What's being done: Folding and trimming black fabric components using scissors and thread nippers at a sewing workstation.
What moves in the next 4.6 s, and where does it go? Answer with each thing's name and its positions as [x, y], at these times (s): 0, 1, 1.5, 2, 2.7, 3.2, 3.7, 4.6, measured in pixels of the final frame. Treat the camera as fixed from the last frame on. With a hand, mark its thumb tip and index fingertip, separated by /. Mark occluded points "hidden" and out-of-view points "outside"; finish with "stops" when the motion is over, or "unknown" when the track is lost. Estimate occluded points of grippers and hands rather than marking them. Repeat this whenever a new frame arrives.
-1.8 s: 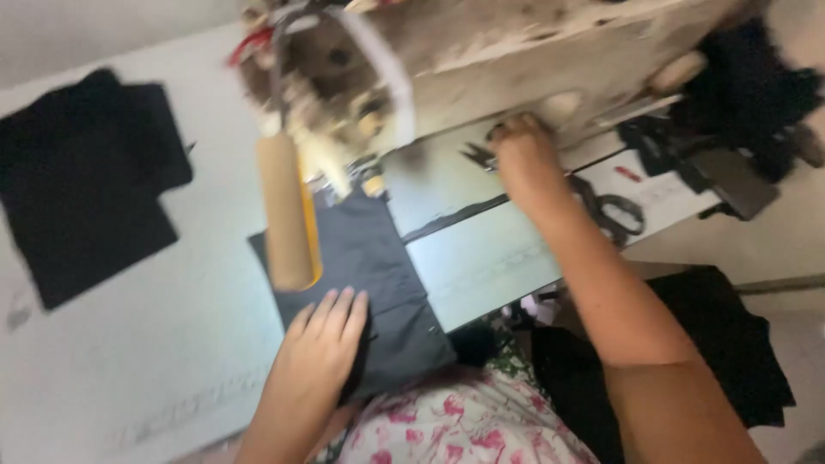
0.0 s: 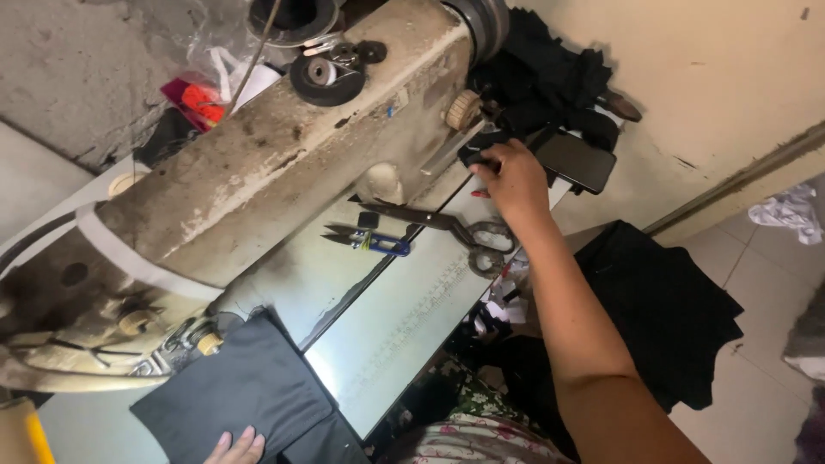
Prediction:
square black fabric panel: [322, 445] outside outside outside outside outside outside outside
black fabric flap with tab: [239, 393] [199, 410] [198, 415] [194, 417] [197, 415] [201, 412] outside outside
small black velcro patch: [480, 157] outside [236, 463] [231, 461] [227, 462] [232, 459] [242, 451] [233, 452]
left hand: outside/[265, 440] [214, 440]/[197, 410] [210, 441]/[198, 409] [208, 441]/[193, 411] [209, 438]/[194, 409] [211, 436]/[198, 408] outside outside
right hand: [474, 166]/[483, 156] outside outside/[245, 462] outside/[237, 456] outside/[237, 458] outside/[240, 454] [269, 449]/[245, 451] [255, 448]/[235, 453]

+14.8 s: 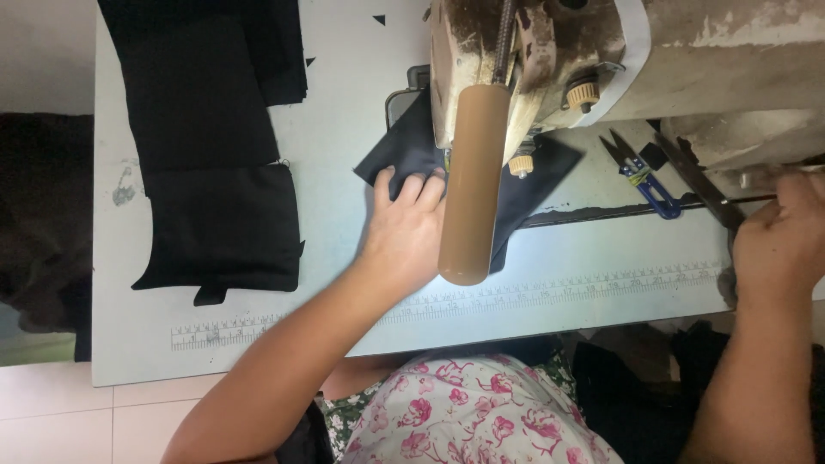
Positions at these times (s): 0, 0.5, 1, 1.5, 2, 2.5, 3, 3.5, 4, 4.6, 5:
blue thread nippers: [639, 174] [639, 174] [639, 174] [646, 174] [490, 269] [487, 265] [485, 273] [416, 278] [629, 267] stops
square black fabric panel: [470, 174] [466, 174] [455, 256] [452, 278] [450, 279] [448, 274] [369, 265] [366, 272] [450, 286] [434, 286] [441, 294]
left hand: [447, 221]/[451, 190] [511, 261]/[491, 205] [420, 345]/[445, 337] [475, 349]/[473, 301] [489, 363]/[471, 308] [474, 356]/[473, 310] [323, 300]/[371, 275] [316, 308]/[361, 279] [436, 280]/[423, 227] [366, 269]/[360, 233] [445, 228]/[436, 226]

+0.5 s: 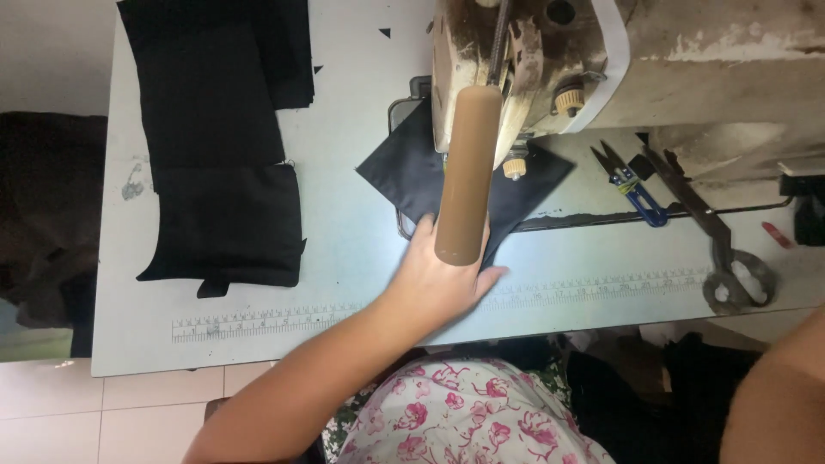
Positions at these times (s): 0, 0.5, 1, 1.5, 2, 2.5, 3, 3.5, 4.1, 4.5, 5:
blue thread nippers: [628, 182] [628, 182] [635, 184] [485, 270] [482, 266] [480, 271] [414, 274] [615, 265] [615, 265] [615, 265] [535, 256]
square black fabric panel: [464, 178] [452, 258] [448, 278] [446, 279] [445, 275] [368, 263] [365, 270] [446, 285] [431, 286] [437, 295] [436, 296]
left hand: [505, 262]/[487, 207] [415, 342]/[440, 335] [469, 347]/[468, 300] [482, 361]/[466, 307] [468, 355]/[467, 309] [324, 293]/[370, 273] [315, 303]/[360, 277] [433, 279]/[422, 227] [365, 266]/[362, 231] [443, 231]/[434, 228] [431, 212]/[441, 208]

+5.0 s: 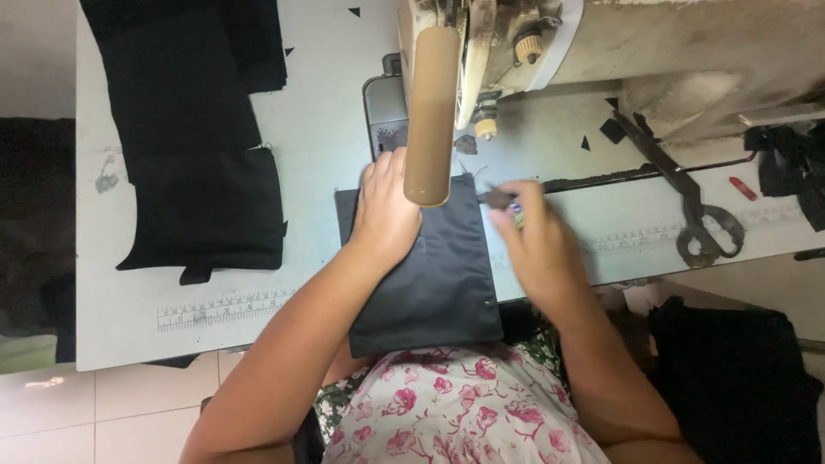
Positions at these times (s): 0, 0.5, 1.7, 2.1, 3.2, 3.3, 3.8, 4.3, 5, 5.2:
blue thread nippers: [508, 204] [483, 192] [452, 204] [372, 204] [438, 218] [439, 216] [429, 207] [395, 201] [336, 202] [330, 205]
left hand: [409, 182]/[418, 177] [403, 164]/[400, 160] [370, 138]/[386, 151] [310, 120]/[339, 120] [401, 191]/[392, 187] [402, 190]/[394, 188] [396, 176]/[386, 179] [327, 141]/[330, 148] [337, 143]/[341, 152] [298, 134]/[294, 131]
right hand: [502, 208]/[509, 188] [470, 199]/[487, 188] [447, 205]/[460, 195] [387, 205]/[400, 191] [440, 219]/[454, 208] [439, 219]/[454, 209] [429, 209]/[444, 198] [404, 201]/[415, 188] [354, 203]/[369, 193] [357, 199]/[372, 193]

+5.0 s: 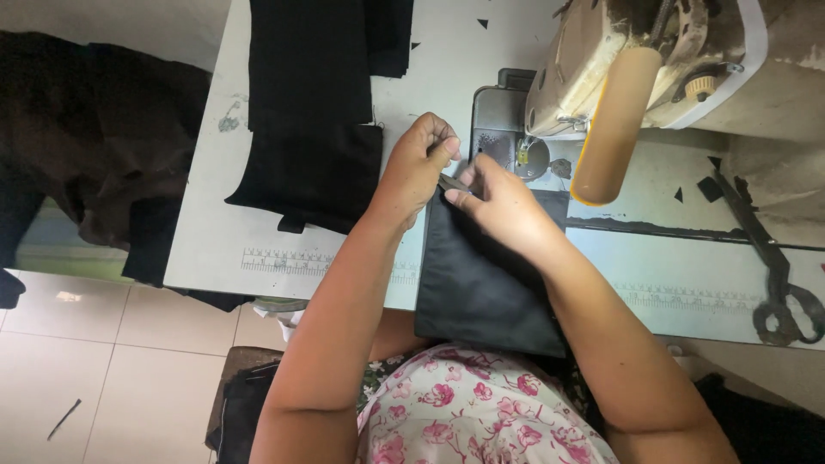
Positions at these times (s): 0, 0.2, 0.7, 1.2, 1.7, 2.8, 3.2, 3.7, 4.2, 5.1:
blue thread nippers: [458, 187] [454, 188] [592, 189] [612, 211] [632, 177] [598, 184] [623, 160] [617, 218] [595, 196] [671, 219]
left hand: [454, 136]/[454, 145] [423, 120]/[422, 115] [546, 264]/[561, 224] [552, 248]/[571, 212] [543, 235]/[557, 213] [541, 224]/[547, 210] [539, 223]/[536, 211] [545, 222]/[562, 205] [543, 233]/[563, 207] [276, 211]/[191, 181]
right hand: [452, 195]/[466, 189] [458, 192]/[470, 189] [580, 185]/[593, 194] [609, 216]/[615, 217] [629, 190]/[631, 189] [585, 192]/[597, 183] [606, 163]/[608, 170] [606, 220]/[608, 215] [587, 203]/[606, 201] [522, 244]/[522, 197]

